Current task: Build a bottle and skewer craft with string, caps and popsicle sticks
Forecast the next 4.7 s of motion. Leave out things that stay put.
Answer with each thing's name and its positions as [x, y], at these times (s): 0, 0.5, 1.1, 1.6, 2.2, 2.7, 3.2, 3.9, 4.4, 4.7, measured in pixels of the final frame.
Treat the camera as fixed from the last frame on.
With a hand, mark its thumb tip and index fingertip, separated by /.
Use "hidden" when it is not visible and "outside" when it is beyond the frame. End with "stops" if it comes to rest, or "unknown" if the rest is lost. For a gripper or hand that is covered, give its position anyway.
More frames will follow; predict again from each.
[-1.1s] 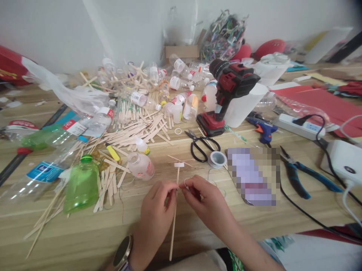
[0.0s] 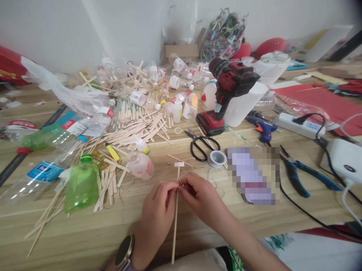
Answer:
wooden skewer with white cap and popsicle stick rotor: [176, 202] [185, 205] [179, 211] [179, 210] [176, 211] [173, 210] stops
thin string: [180, 185] [182, 190] [183, 189] [182, 188] [181, 192] [180, 195] [180, 194] [182, 195] [180, 193] [180, 196]
left hand: [171, 189]/[180, 188] [170, 189]/[176, 192] [176, 185]/[173, 191] [179, 186]/[174, 191] [180, 193]/[177, 200] [173, 192]/[176, 191] [171, 191]/[177, 191] [172, 196]/[181, 198] [175, 192]/[178, 192] [171, 197]/[178, 200]
right hand: [183, 187]/[181, 193] [190, 188]/[185, 195] [191, 192]/[191, 195] [186, 185]/[187, 191] [181, 197]/[182, 201] [189, 198]/[187, 202] [186, 201]/[184, 205] [183, 195]/[184, 199] [181, 193]/[187, 201] [181, 198]/[185, 205]

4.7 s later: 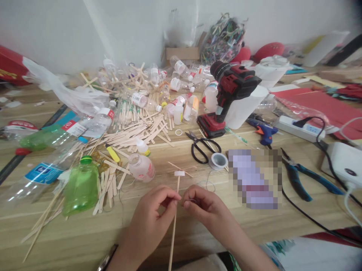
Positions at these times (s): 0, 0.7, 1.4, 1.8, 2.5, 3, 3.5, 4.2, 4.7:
wooden skewer with white cap and popsicle stick rotor: [175, 213] [176, 209] [175, 211] [176, 211] [176, 211] [178, 211] [179, 212] [179, 210] [204, 211]
thin string: [182, 199] [179, 199] [179, 196] [180, 195] [177, 198] [180, 200] [181, 200] [181, 194] [194, 199]
left hand: [173, 200]/[180, 203] [171, 197]/[181, 200] [171, 198]/[180, 200] [171, 199]/[180, 195] [173, 195]/[176, 205] [173, 193]/[175, 200] [171, 201]/[180, 202] [168, 189]/[164, 196] [174, 192]/[173, 197]
right hand: [183, 201]/[187, 209] [182, 202]/[183, 211] [182, 197]/[182, 204] [183, 196]/[184, 205] [181, 196]/[177, 201] [185, 195]/[183, 204] [184, 196]/[185, 204] [197, 193]/[201, 203] [201, 184]/[206, 196]

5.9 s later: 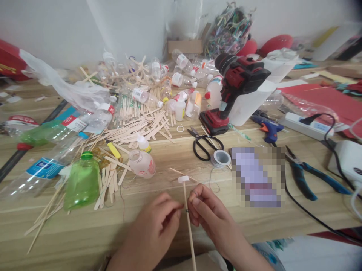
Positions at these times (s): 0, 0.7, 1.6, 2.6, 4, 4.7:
wooden skewer with white cap and popsicle stick rotor: [188, 216] [187, 215] [185, 217] [188, 211] [174, 218] [177, 206]
thin string: [187, 210] [186, 209] [186, 210] [187, 210] [168, 217] [175, 204]
left hand: [179, 209]/[186, 213] [178, 208]/[177, 224] [181, 212]/[181, 225] [178, 204]/[178, 221] [173, 216]/[184, 216] [179, 202]/[182, 209]
right hand: [193, 196]/[194, 206] [191, 197]/[192, 208] [188, 216]/[192, 227] [188, 186]/[189, 196] [171, 191]/[172, 195] [176, 178]/[176, 185]

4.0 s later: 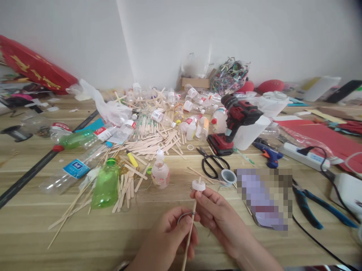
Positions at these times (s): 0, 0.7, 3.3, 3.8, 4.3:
wooden skewer with white cap and popsicle stick rotor: [192, 218] [194, 210] [182, 178] stops
thin string: [189, 215] [194, 206] [208, 196] [208, 206] [200, 206]
left hand: [195, 213]/[199, 220] [198, 203]/[197, 214] [229, 224]/[230, 206] [177, 206]/[179, 205] [211, 227]/[210, 242]
right hand: [194, 191]/[191, 198] [197, 183]/[193, 192] unknown

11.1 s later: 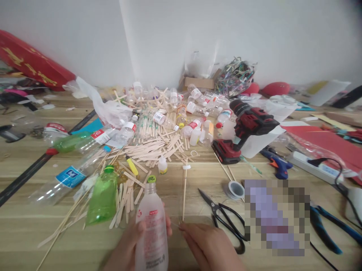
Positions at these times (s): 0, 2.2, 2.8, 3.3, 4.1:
thin string: [182, 221] hidden hidden hidden [173, 231]
small frosted bottle with pink label: [152, 232] [164, 236] [163, 239] [165, 243] [168, 239]
left hand: [143, 218]/[161, 213] [157, 216]/[158, 202] [157, 220]/[161, 206] [157, 221]/[159, 205] [164, 221]/[165, 206]

